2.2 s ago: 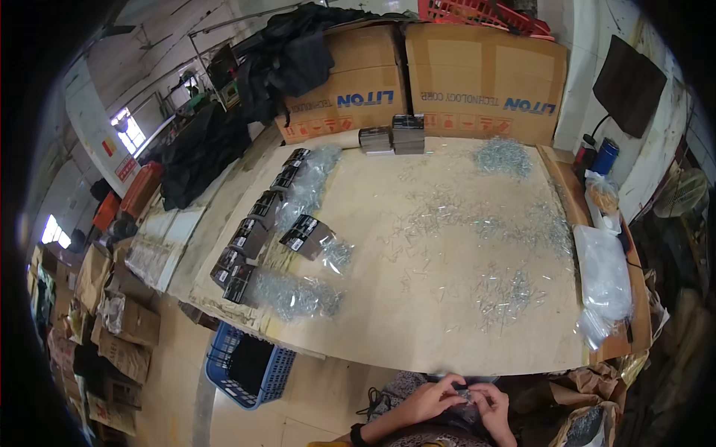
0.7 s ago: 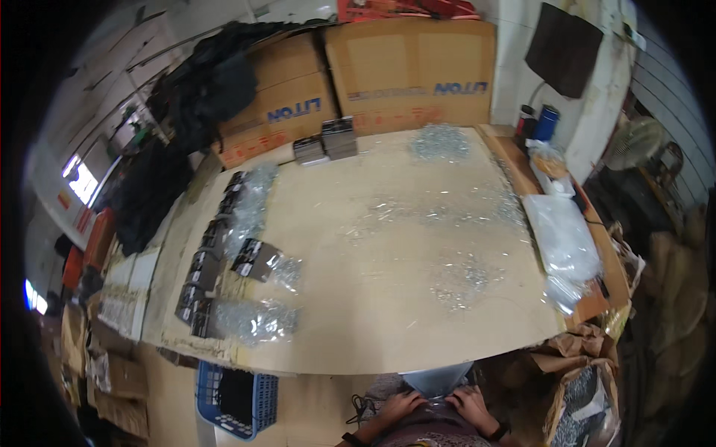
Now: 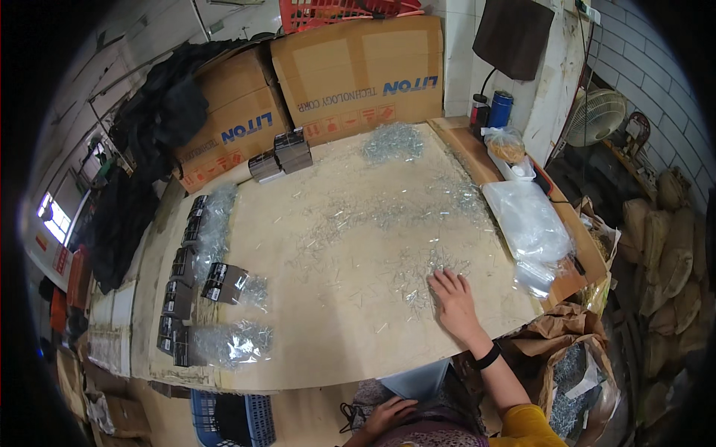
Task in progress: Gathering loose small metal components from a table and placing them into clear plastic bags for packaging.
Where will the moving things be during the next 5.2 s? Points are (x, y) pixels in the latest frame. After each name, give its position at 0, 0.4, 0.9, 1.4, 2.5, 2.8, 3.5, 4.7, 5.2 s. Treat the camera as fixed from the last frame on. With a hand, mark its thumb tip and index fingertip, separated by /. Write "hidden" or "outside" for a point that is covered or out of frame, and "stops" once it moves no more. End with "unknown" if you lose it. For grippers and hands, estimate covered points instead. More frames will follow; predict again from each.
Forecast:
small clear plastic bag: (423, 409) (425, 404) (428, 406) hidden (429, 405) (430, 402) (430, 401) (383, 333) (254, 292)
bunch of small metal pins: (428, 285) (413, 325) (411, 339) (412, 365) (427, 394) hidden hidden hidden hidden
left hand: (412, 411)/(415, 402) (415, 402)/(415, 396) (420, 404)/(417, 399) (419, 406)/(417, 401) (419, 407)/(418, 403) (421, 408)/(419, 404) (420, 406)/(421, 402) (384, 339)/(377, 324) (278, 305)/(266, 296)
right hand: (446, 298)/(436, 280) (428, 324)/(414, 311) (440, 336)/(421, 322) (394, 383)/(390, 351) (439, 386)/(420, 376) (443, 394)/(439, 387) (431, 405)/(427, 397) (396, 327)/(385, 310) (327, 271)/(323, 247)

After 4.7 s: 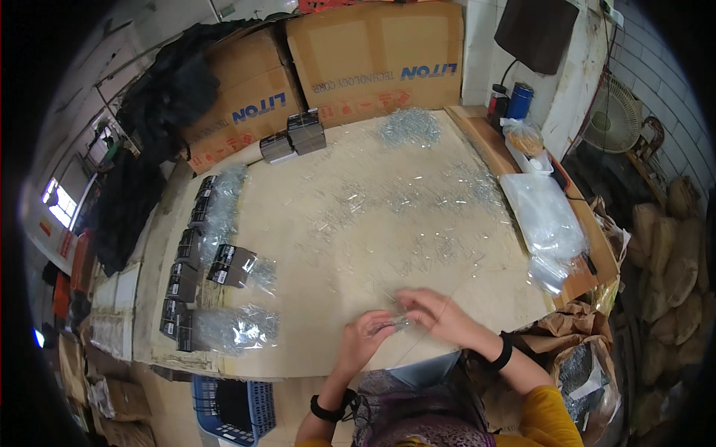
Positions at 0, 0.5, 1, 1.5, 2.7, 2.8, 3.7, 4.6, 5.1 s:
small clear plastic bag: (396, 323) (263, 276) stops
small clear plastic bag: hidden hidden hidden (548, 269) (443, 377) (429, 383) (425, 402) (433, 397) (432, 397)
bunch of small metal pins: hidden (357, 211) (435, 240) (450, 255) (450, 255) (450, 255) (450, 255) (442, 269) (416, 305)
left hand: (394, 329)/(388, 314) (286, 290)/(274, 280) (276, 285)/(259, 272) (271, 283)/(243, 264) (441, 383)/(435, 363) (420, 374)/(419, 370) (416, 407)/(406, 404) (415, 398)/(419, 392) (416, 395)/(417, 391)
right hand: (409, 317)/(398, 300) (338, 257)/(334, 231) (428, 291)/(423, 258) (550, 270)/(558, 258) (448, 370)/(443, 369) (435, 382)/(432, 376) (439, 404)/(438, 399) (433, 292)/(434, 274) (449, 305)/(433, 290)

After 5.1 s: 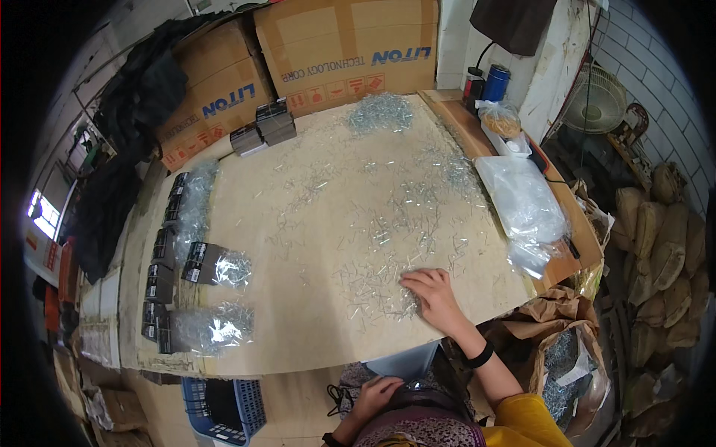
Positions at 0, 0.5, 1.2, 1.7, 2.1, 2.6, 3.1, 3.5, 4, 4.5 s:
bunch of small metal pins: (389, 294) (395, 301) (390, 325) (396, 348) (410, 370) hidden hidden hidden hidden hidden
left hand: (398, 385)/(399, 381) (398, 385)/(399, 381) (400, 387)/(400, 383) (405, 393)/(402, 386) (404, 391)/(401, 387) (403, 394)/(403, 390) (403, 389)/(402, 386) (405, 388)/(402, 384) (404, 390)/(403, 386) (404, 404)/(404, 399)
right hand: (425, 292)/(408, 278) (437, 303)/(423, 284) (378, 334)/(384, 313) (376, 350)/(373, 331) (424, 369)/(413, 363) (425, 380)/(423, 370) (402, 362)/(399, 349) (395, 357)/(383, 345) (422, 392)/(415, 383) (430, 397)/(414, 392)

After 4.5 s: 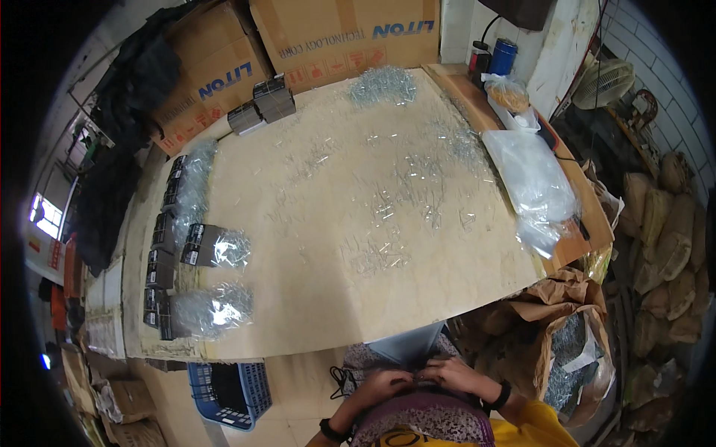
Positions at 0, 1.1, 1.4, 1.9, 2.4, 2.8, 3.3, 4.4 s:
small clear plastic bag: (415, 378) (376, 306) (391, 301) (271, 256) (239, 246) stops
small clear plastic bag: hidden hidden hidden hidden hidden hidden (536, 238) (421, 371)
left hand: (409, 386)/(409, 381) (387, 312)/(381, 286) (382, 308)/(382, 293) (278, 258)/(269, 253) (253, 260)/(229, 240) (344, 318)/(338, 303) (340, 318)/(335, 307) (408, 362)/(407, 363)
right hand: (435, 380)/(419, 373) (382, 309)/(377, 303) (395, 296)/(392, 287) (411, 252)/(410, 221) (539, 224)/(548, 212) (535, 213)/(546, 201) (530, 256)/(539, 246) (424, 355)/(424, 359)

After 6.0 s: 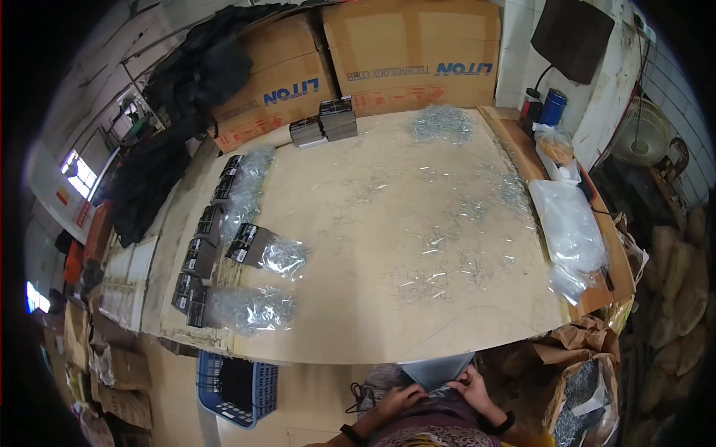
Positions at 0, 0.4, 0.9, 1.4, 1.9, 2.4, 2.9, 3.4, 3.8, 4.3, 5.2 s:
bunch of small metal pins: (423, 285) (423, 285) (430, 286) (427, 298) (437, 313) (433, 311) (434, 335) (434, 364) hidden hidden hidden
right hand: (446, 384)/(456, 377) (465, 399)/(467, 389) (429, 302)/(429, 270) (436, 289)/(429, 270) (467, 336)/(457, 328) (457, 373)/(462, 367) (418, 349)/(415, 323) (428, 373)/(424, 355) (400, 313)/(399, 292) (452, 355)/(431, 339) (443, 402)/(437, 389)

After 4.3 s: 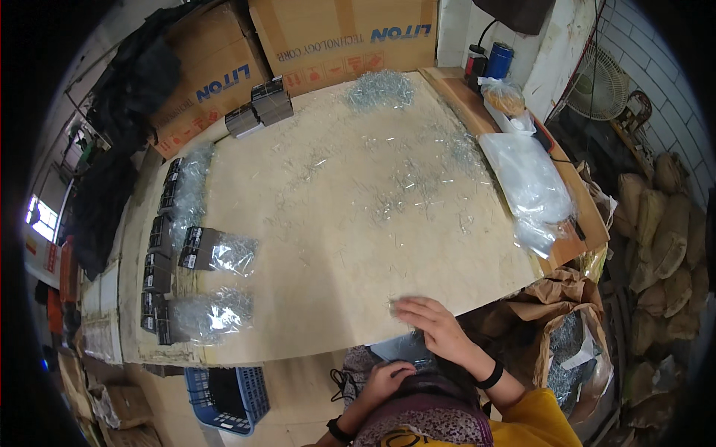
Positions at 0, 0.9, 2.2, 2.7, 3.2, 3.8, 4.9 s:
small clear plastic bag: (423, 368) (422, 375) (333, 288) (242, 249) (235, 255) stops
small clear plastic bag: hidden hidden hidden hidden hidden (529, 239) (413, 362)
left hand: (411, 371)/(411, 367) (412, 376)/(412, 372) (334, 295)/(323, 277) (243, 256)/(227, 242) (322, 316)/(316, 303) (322, 315)/(319, 306) (403, 360)/(403, 359)
right hand: (422, 328)/(396, 315) (425, 376)/(416, 363) (444, 272)/(435, 255) (551, 227)/(554, 219) (531, 236)/(536, 233) (526, 245)/(535, 241) (421, 355)/(420, 353)

